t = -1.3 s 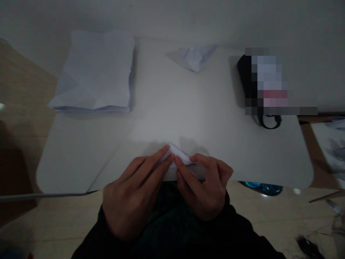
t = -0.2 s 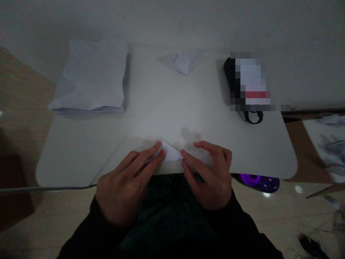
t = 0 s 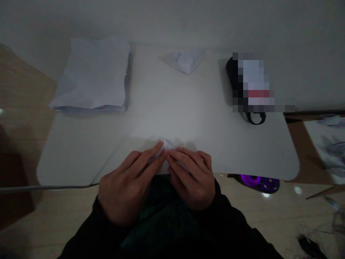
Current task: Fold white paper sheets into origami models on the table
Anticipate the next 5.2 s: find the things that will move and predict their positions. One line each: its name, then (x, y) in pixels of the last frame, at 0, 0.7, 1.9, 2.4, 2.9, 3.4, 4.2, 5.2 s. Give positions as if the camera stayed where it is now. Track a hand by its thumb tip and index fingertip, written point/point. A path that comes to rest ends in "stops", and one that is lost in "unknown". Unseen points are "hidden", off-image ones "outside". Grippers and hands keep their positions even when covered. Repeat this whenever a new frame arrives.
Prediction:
folded white paper origami model: (167, 147) (164, 151) (174, 74) (174, 86) (172, 88) (175, 75) (175, 75) (170, 74)
left hand: (154, 167)/(168, 153) (158, 183)/(161, 165) (177, 52)/(172, 69) (176, 70)/(167, 90) (168, 72)/(165, 91) (180, 88)/(172, 87) (177, 77)/(168, 73) (175, 75)/(156, 70)
right hand: (174, 168)/(168, 159) (173, 172)/(166, 160) (174, 68)/(178, 72) (177, 67)/(181, 79) (181, 66)/(182, 85) (187, 60)/(182, 82) (176, 77)/(176, 73) (177, 79)/(176, 66)

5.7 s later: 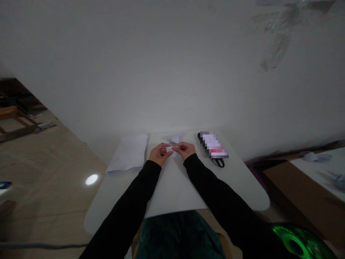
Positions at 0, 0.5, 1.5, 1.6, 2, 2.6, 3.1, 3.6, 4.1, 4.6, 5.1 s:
folded white paper origami model: (170, 150) (166, 157) (170, 162) (170, 162) (171, 164) (172, 165) (170, 164) (171, 163) (171, 160) (164, 162) (154, 165)
left hand: (173, 152)/(170, 148) (171, 156)/(169, 156) (171, 160)/(171, 159) (170, 160)/(170, 160) (163, 170)/(169, 166) (172, 166)/(173, 164) (174, 163)/(172, 163) (174, 163)/(170, 163) (169, 159)/(170, 161) (161, 162)/(166, 159) (144, 148)/(161, 145)
right hand: (172, 147)/(174, 148) (172, 155)/(171, 154) (174, 158)/(173, 157) (175, 157)/(174, 157) (176, 160)/(175, 159) (175, 162)/(175, 161) (176, 161)/(175, 161) (176, 161)/(174, 160) (177, 163)/(172, 160) (164, 164)/(165, 167) (157, 167)/(153, 169)

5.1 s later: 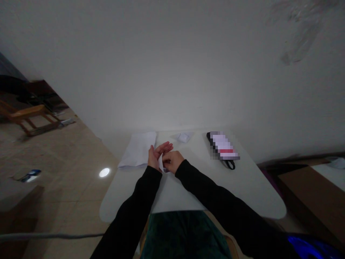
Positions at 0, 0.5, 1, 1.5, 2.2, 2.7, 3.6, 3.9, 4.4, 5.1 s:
folded white paper origami model: (162, 163) (164, 158) (173, 150) (173, 151) (171, 156) (171, 158) (170, 159) (172, 156) (171, 155) (172, 153)
left hand: (153, 145)/(169, 143) (156, 143)/(169, 146) (174, 154)/(170, 149) (171, 152)/(170, 149) (167, 152)/(170, 147) (170, 151)/(171, 148) (169, 154)/(170, 150) (173, 151)/(174, 150) (173, 151)/(173, 150) (175, 158)/(174, 146)
right hand: (165, 164)/(161, 167) (164, 161)/(163, 161) (174, 151)/(173, 149) (172, 150)/(171, 148) (173, 150)/(173, 151) (173, 151)/(171, 147) (171, 155)/(169, 152) (174, 153)/(171, 148) (173, 152)/(173, 148) (175, 149)/(176, 146)

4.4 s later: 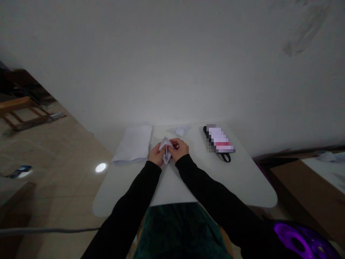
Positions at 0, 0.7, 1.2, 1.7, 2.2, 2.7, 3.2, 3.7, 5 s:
left hand: (168, 145)/(168, 144) (171, 152)/(169, 141) (170, 154)/(169, 138) (167, 145)/(170, 145) (165, 146)/(165, 144) (167, 144)/(168, 145) (168, 147)/(170, 145) (165, 149)/(169, 145) (171, 140)/(170, 139)

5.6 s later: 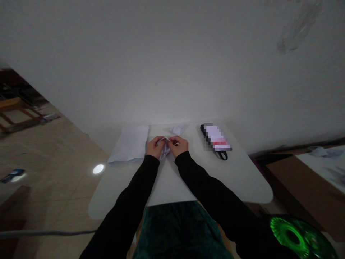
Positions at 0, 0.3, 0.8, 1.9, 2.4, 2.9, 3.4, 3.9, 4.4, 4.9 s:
folded white paper origami model: (165, 147) (165, 150) (169, 143) (171, 142) (166, 141) (166, 141) (168, 142) (166, 139) hidden hidden
left hand: (165, 141)/(166, 139) (165, 142)/(166, 141) (169, 141)/(171, 139) (172, 142)/(175, 134) (163, 139)/(167, 135) (164, 140)/(168, 135) (166, 141)/(170, 136) (165, 137)/(167, 133) unknown
right hand: (167, 141)/(168, 142) (167, 144)/(168, 144) (170, 139)/(174, 140) (170, 142)/(169, 141) (164, 149)/(164, 147) (164, 150)/(163, 144) (167, 150)/(165, 147) (165, 148)/(164, 146) (175, 137)/(173, 134) (188, 135)/(181, 130)

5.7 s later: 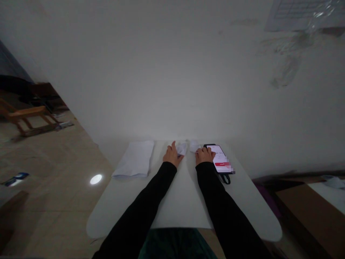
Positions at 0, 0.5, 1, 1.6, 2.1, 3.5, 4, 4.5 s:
square white paper sheet: (135, 158) (135, 158) (135, 158) (135, 158) (134, 158) (138, 156) (153, 154) (159, 167)
left hand: (183, 156)/(175, 142) (188, 151)/(180, 138) (170, 143)/(163, 142) (152, 156)/(145, 155) (141, 153)/(132, 149) (129, 155)/(127, 153) (143, 154)/(141, 154) (155, 159)/(153, 161)
right hand: (198, 152)/(196, 153) (198, 150)/(196, 147) (191, 152)/(186, 147) (185, 155)/(179, 152) (186, 156)/(180, 153) (182, 158)/(177, 157) (169, 157)/(170, 156) (176, 154)/(176, 148)

